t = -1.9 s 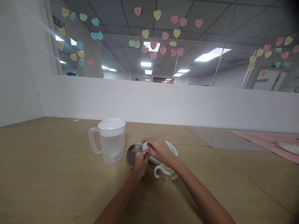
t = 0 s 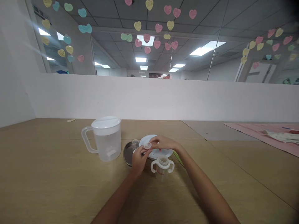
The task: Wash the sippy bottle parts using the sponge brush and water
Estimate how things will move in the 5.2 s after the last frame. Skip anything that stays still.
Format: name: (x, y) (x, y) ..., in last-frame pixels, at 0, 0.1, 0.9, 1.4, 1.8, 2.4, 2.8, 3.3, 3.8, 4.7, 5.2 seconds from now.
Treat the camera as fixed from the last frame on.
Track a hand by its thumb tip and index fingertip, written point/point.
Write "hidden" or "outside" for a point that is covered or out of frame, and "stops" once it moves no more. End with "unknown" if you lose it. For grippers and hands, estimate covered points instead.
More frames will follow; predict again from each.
white collar with nipple: (135, 152) (135, 152) (135, 152) (135, 152) (135, 152) (135, 152) (135, 152) (137, 152) (135, 141) (145, 144) (144, 145)
weighted straw with round top: (148, 146) (146, 148) (163, 142) (160, 146) (159, 143) (158, 137) (159, 143) (161, 158) (162, 164) stops
left hand: (151, 150)/(149, 151) (150, 149)/(148, 150) (165, 169)/(165, 157) (165, 169)/(165, 158) (165, 168)/(166, 158) (165, 168)/(163, 155) (160, 165)/(158, 150) (137, 152)/(139, 149) (133, 143)/(133, 142) (142, 146)/(142, 144) (140, 144)/(140, 142)
right hand: (152, 148)/(149, 146) (148, 149)/(147, 148) (163, 142)/(161, 141) (162, 146)/(160, 146) unknown

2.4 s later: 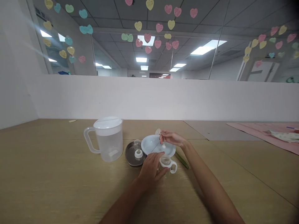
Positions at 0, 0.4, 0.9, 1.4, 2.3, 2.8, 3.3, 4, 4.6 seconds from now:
white collar with nipple: (139, 154) (139, 154) (139, 152) (137, 141) (147, 144) (147, 145) (154, 138) (162, 156) (165, 158)
weighted straw with round top: (160, 137) (162, 143) (164, 158) (165, 165) (165, 165) (165, 165) (165, 165) hidden hidden
left hand: (168, 169)/(166, 155) (163, 165)/(160, 150) (139, 152)/(141, 149) (135, 144)/(135, 142) (144, 146)/(144, 144) (142, 144)/(141, 142) (150, 148)/(146, 141) (169, 170)/(163, 154) (170, 172)/(162, 153)
right hand: (162, 135)/(159, 136) (163, 140)/(159, 142) (167, 156)/(167, 154) (157, 145)/(153, 138) (146, 150)/(140, 142) (145, 149)/(140, 143) (153, 143)/(150, 137) (162, 163)/(157, 159) (168, 155)/(162, 157)

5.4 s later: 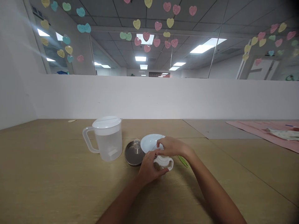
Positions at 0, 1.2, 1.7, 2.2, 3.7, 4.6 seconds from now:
clear dome cap: (137, 145) (137, 145) (137, 146) (135, 147) (163, 153) (166, 155)
left hand: (168, 170)/(161, 153) (135, 153)/(137, 145) (135, 155)/(139, 144) (137, 147)/(133, 143) (160, 161)/(157, 146) (168, 168)/(165, 155)
right hand: (159, 152)/(158, 149) (163, 153)/(162, 158) (164, 152)/(165, 159) (164, 154)/(162, 158) (165, 157)/(166, 146) (167, 158)/(167, 146)

